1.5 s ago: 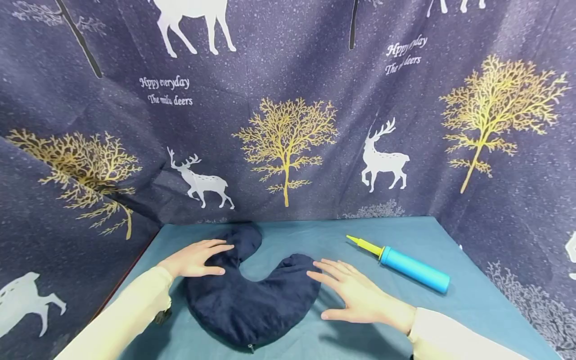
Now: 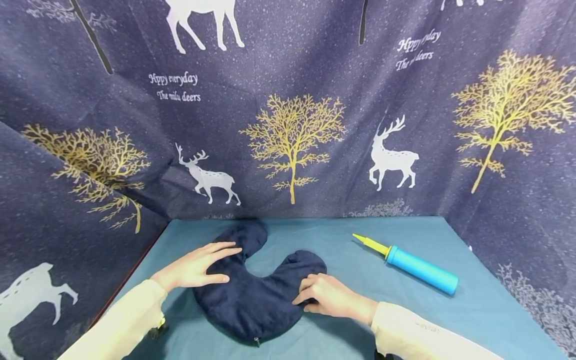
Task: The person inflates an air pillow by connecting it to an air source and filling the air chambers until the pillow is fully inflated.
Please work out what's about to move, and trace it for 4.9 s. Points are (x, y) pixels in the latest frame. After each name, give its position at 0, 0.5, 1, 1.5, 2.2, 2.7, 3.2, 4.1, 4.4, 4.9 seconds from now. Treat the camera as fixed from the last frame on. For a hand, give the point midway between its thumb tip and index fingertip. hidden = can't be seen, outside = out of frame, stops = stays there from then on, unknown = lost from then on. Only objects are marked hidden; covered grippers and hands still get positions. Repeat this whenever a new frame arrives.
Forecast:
navy U-shaped neck pillow: (256, 298) (261, 292) (265, 286) (268, 280) stops
left hand: (231, 266) (234, 272) (236, 274) (240, 276) (237, 274) (232, 263) (225, 263) (216, 285) (214, 287) (218, 291)
right hand: (298, 311) (306, 295) (312, 283) (314, 268) (320, 257) (323, 253) (324, 260) (326, 264) stops

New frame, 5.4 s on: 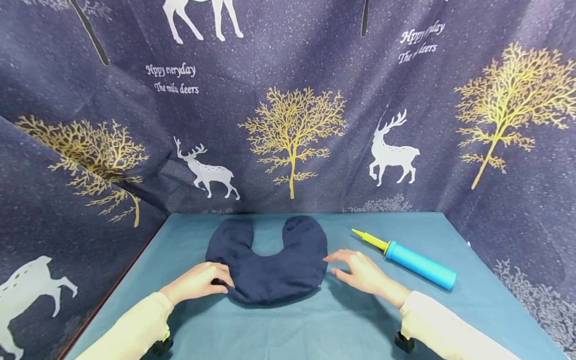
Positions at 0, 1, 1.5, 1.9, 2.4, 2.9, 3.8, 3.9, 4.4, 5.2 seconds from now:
navy U-shaped neck pillow: (275, 274) (284, 278) (288, 279) (289, 279) (292, 279) (295, 278) (301, 275) stops
left hand: (230, 293) (254, 308) (264, 314) (267, 316) (274, 319) (285, 318) (299, 285) (302, 279) stops
right hand: (327, 266) (338, 274) (341, 274) (341, 272) (344, 271) (344, 261) (343, 256) (343, 255) (342, 255) (345, 260)

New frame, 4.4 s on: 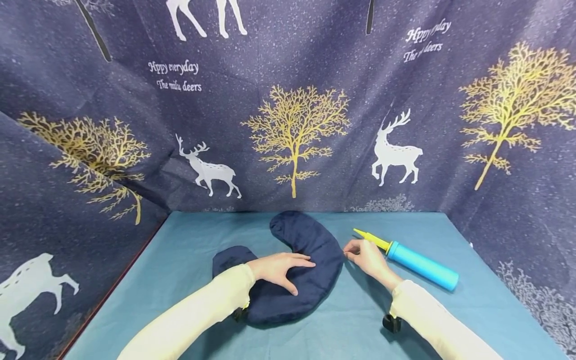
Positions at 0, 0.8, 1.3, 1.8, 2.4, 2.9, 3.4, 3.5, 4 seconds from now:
left hand: (306, 281) (307, 282) (308, 282) (308, 282) (308, 282) (308, 282) (307, 280) (306, 281) (273, 265)
right hand: (344, 255) (347, 260) (346, 270) (339, 281) (333, 293) (327, 299) stops

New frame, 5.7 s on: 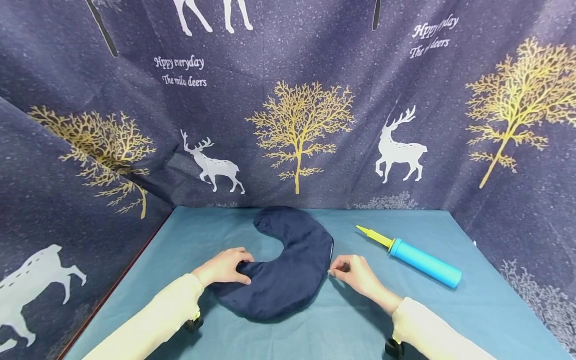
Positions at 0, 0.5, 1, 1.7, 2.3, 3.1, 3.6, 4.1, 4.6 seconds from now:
left hand: (252, 275) (251, 280) (253, 288) (277, 263) (298, 266) stops
right hand: (330, 274) (328, 261) (328, 256) (328, 257) (328, 258) (330, 267) (330, 280) (323, 294) (317, 302)

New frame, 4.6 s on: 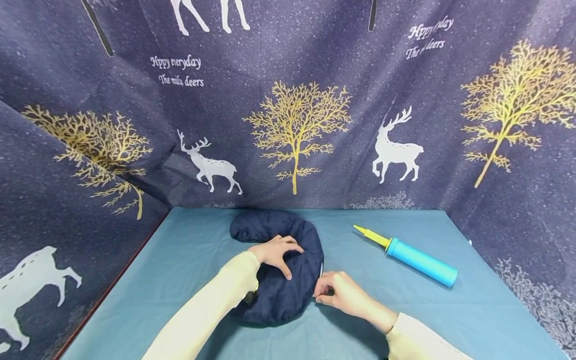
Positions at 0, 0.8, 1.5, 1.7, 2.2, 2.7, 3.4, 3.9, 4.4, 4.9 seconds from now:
left hand: (297, 266) (297, 266) (297, 267) (297, 266) (296, 263) (306, 266) (316, 274) (310, 267) (306, 256) (302, 259)
right hand: (315, 301) (320, 260) stops

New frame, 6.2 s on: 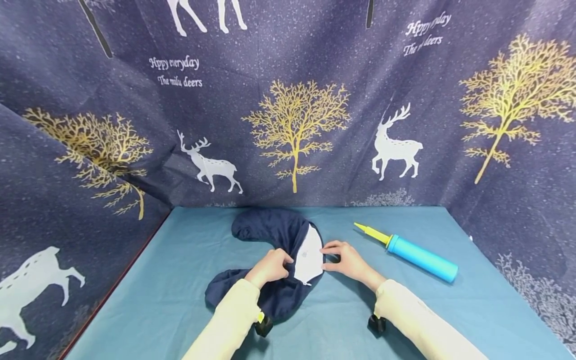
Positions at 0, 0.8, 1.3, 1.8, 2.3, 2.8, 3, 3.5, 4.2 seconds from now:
left hand: (288, 269) (289, 267) (296, 259) stops
right hand: (320, 260) (320, 260) (320, 261) (319, 256) (305, 251) (302, 256) (303, 256) (304, 256) (308, 252)

